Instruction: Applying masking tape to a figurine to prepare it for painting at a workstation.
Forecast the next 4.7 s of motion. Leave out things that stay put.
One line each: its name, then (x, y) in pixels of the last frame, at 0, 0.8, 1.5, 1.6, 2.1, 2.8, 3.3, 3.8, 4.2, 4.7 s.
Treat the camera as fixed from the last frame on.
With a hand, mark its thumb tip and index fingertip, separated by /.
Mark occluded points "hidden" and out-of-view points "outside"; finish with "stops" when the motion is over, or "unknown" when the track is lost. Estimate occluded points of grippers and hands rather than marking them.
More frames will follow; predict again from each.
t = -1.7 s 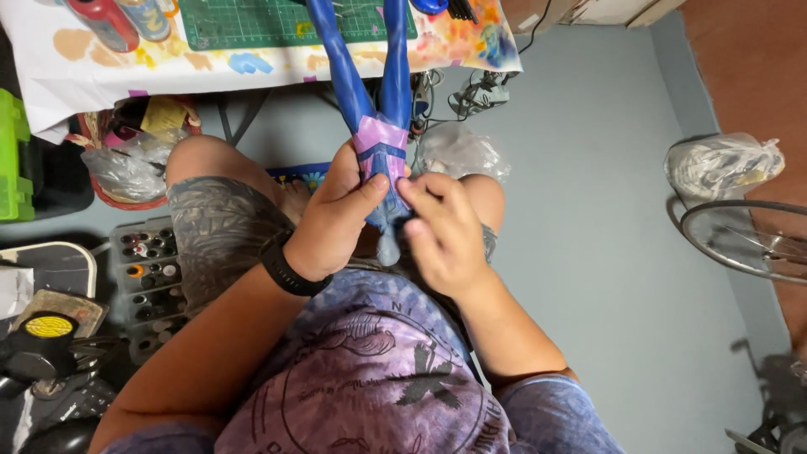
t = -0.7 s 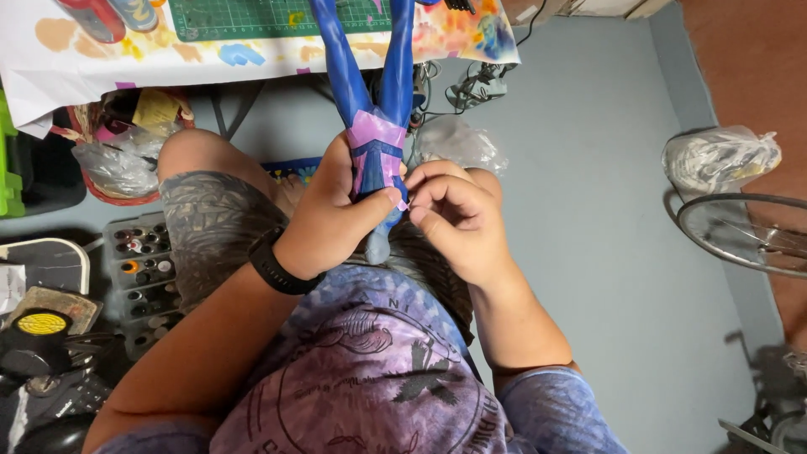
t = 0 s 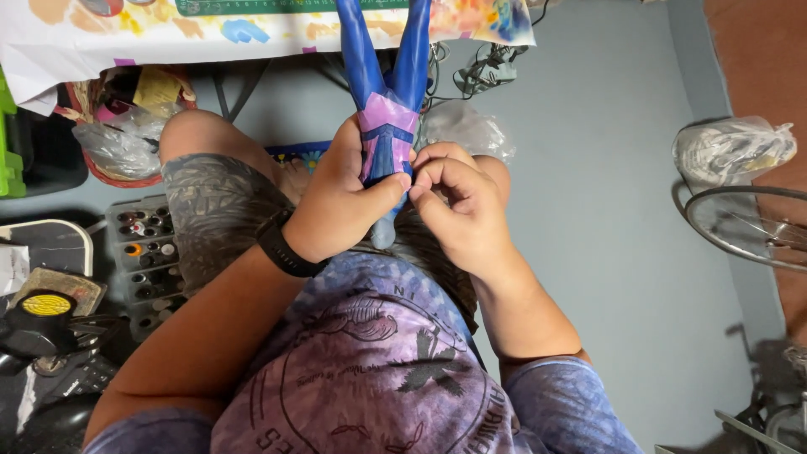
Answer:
blue figurine: (387, 111) (388, 110) (389, 113) (389, 113) (397, 119) (405, 125) (412, 121) (412, 131) (407, 128) (404, 124)
left hand: (397, 177)/(379, 113) (402, 172)/(390, 125) (401, 173)/(392, 128) (401, 172)/(391, 123) (411, 184)/(397, 131) (408, 195)/(412, 151) (417, 187)/(415, 130) (407, 183)/(412, 124) (392, 169)/(396, 117) (395, 161)/(396, 112)
right hand: (413, 191)/(417, 194) (413, 183)/(418, 190) (414, 189)/(418, 195) (413, 190)/(417, 196) (417, 189)/(424, 197) (411, 203)/(425, 199) (416, 196)/(432, 188) (411, 197)/(433, 190) (407, 194)/(427, 190) (409, 156)/(420, 175)

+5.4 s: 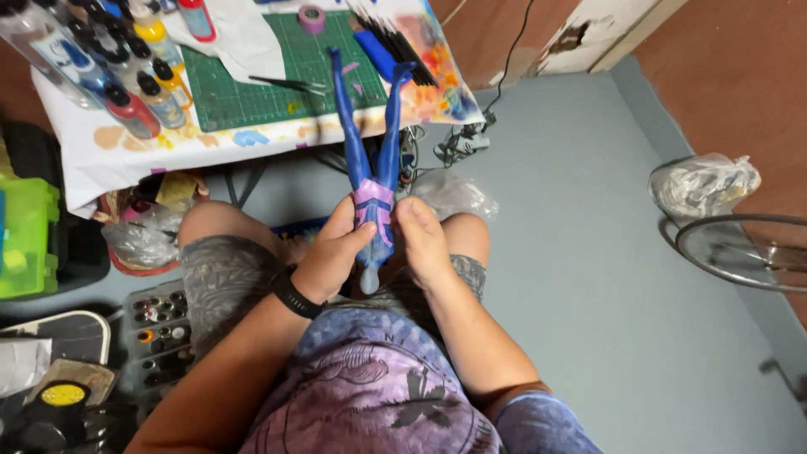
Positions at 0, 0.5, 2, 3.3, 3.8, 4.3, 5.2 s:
blue figurine: (373, 189) (366, 189) (302, 238) (280, 228) (278, 230) (282, 210) (317, 197)
purple masking tape strip: (349, 68) (349, 68) (349, 68) (349, 68) (343, 69) (372, 53) (406, 197)
left hand: (373, 223)/(369, 187) (376, 223)/(367, 185) (310, 232)/(305, 200) (280, 220)/(290, 210) (276, 220)/(284, 212) (273, 200)/(273, 182) (307, 185)/(320, 161)
right hand: (401, 203)/(396, 222) (376, 247)/(390, 216) (366, 250)/(356, 228) (362, 66)/(361, 66) (367, 56)/(369, 60) (401, 67)/(391, 67) (403, 249)/(412, 204)

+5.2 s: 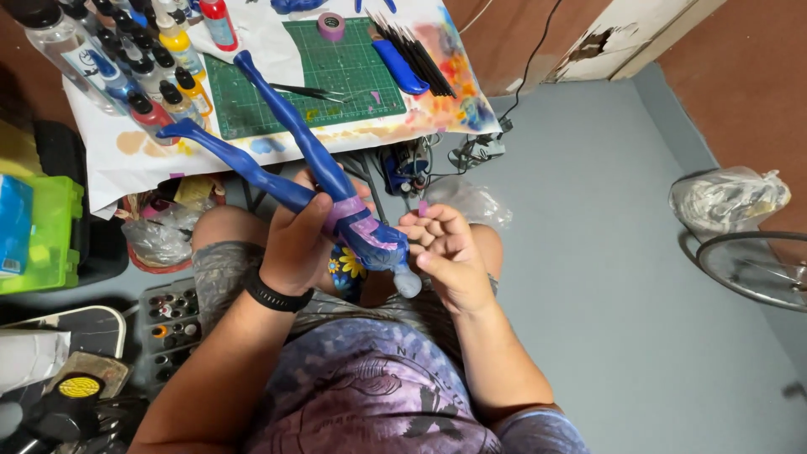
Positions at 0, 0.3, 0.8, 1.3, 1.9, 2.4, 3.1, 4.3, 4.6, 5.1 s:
blue figurine: (333, 206) (315, 205) (320, 216) (331, 220) (337, 230) (336, 235) (332, 234) (330, 162) stops
blue utility knife: (398, 66) (398, 66) hidden hidden (396, 59) (384, 101) (383, 100) (378, 106) (381, 110) (398, 73)
purple masking tape strip: (422, 208) (405, 168) (349, 77) stops
left hand: (323, 195)/(337, 170) (313, 186)/(322, 166) (324, 203)/(329, 184) (347, 211)/(345, 193) (356, 224)/(354, 202) (352, 229)/(348, 206) (343, 230)/(345, 205) (339, 143)/(346, 120) (341, 139)/(347, 114) (338, 143)/(343, 122)
right hand: (418, 260)/(427, 214) (413, 180)/(413, 170) (359, 76)/(363, 77) (347, 83)/(365, 57) (401, 71)/(406, 49) (383, 117)/(379, 95) (381, 118)/(377, 97) (374, 125)/(374, 101) (377, 129)/(376, 108) (399, 84)/(399, 61)

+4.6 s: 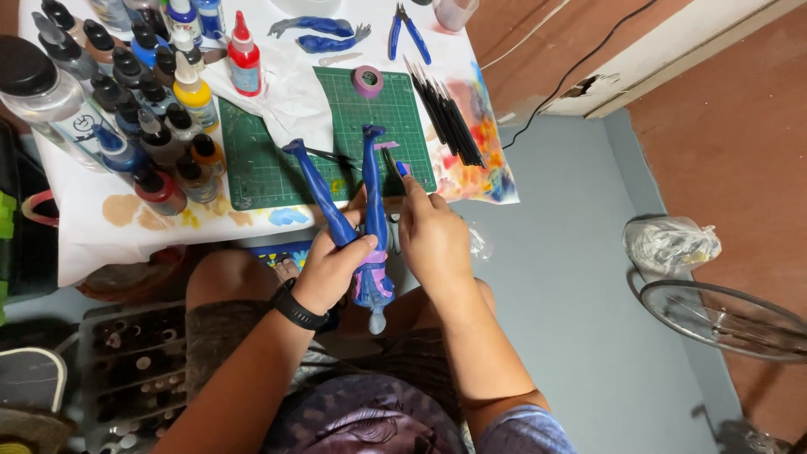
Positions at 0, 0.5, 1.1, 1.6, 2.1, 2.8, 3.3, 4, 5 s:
blue figurine: (364, 251) (361, 249) (359, 246) (360, 245) (356, 246) (391, 293) (429, 299) (443, 297) (441, 285)
blue utility knife: (402, 170) (419, 127) (428, 132) stops
small purple masking tape piece: hidden hidden hidden hidden (412, 134) (464, 331) (488, 340) (503, 370) (478, 358)
left hand: (378, 231)/(385, 200) (371, 229)/(374, 201) (374, 225)/(373, 200) (373, 226)/(372, 199) (376, 229)/(372, 205) (401, 288)/(405, 247) (432, 299)/(435, 249) (466, 362)/(462, 314) (468, 368)/(452, 303)
right hand: (407, 207)/(407, 182) (429, 152)/(433, 129) (399, 143)/(403, 142) (400, 140)/(406, 145) (426, 136)/(426, 139) (472, 335)/(470, 337) (449, 361)/(495, 349) (513, 380)/(509, 376) (490, 364)/(493, 364)

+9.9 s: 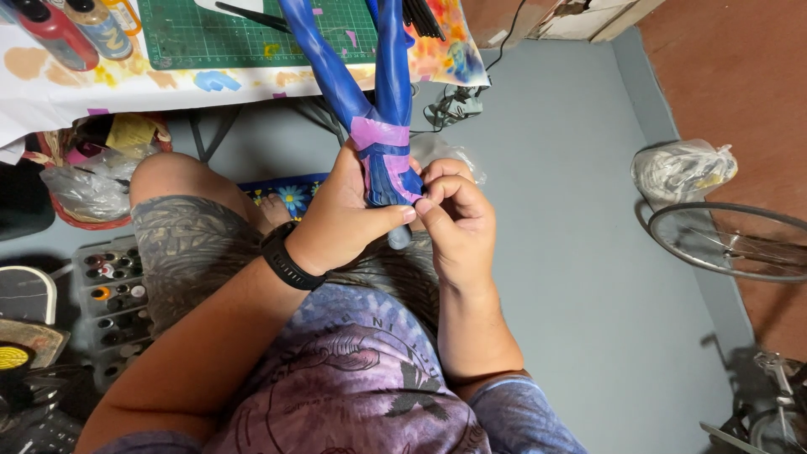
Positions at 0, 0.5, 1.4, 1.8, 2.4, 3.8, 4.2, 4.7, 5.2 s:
blue figurine: (378, 130) (380, 131) (383, 133) (389, 136) (381, 132) (364, 132) (355, 134) (352, 121) (364, 122)
small purple masking tape piece: (414, 197) (415, 198) (414, 196) (418, 198) (412, 195) (404, 204) (388, 201) (388, 191) hidden
left hand: (413, 216)/(390, 140) (414, 216)/(392, 141) (412, 213)/(393, 140) (411, 212)/(389, 131) (410, 208)/(391, 135) (402, 207)/(381, 152) (387, 190)/(377, 157) (384, 182)/(377, 153) (373, 164)/(378, 142)
right hand: (419, 199)/(432, 207) (417, 197)/(431, 207) (413, 196)/(429, 205) (413, 193)/(429, 200) (411, 194)/(427, 202) (409, 200)/(420, 209) (395, 202)/(417, 187) (398, 188)/(406, 185) (397, 204)/(402, 178)

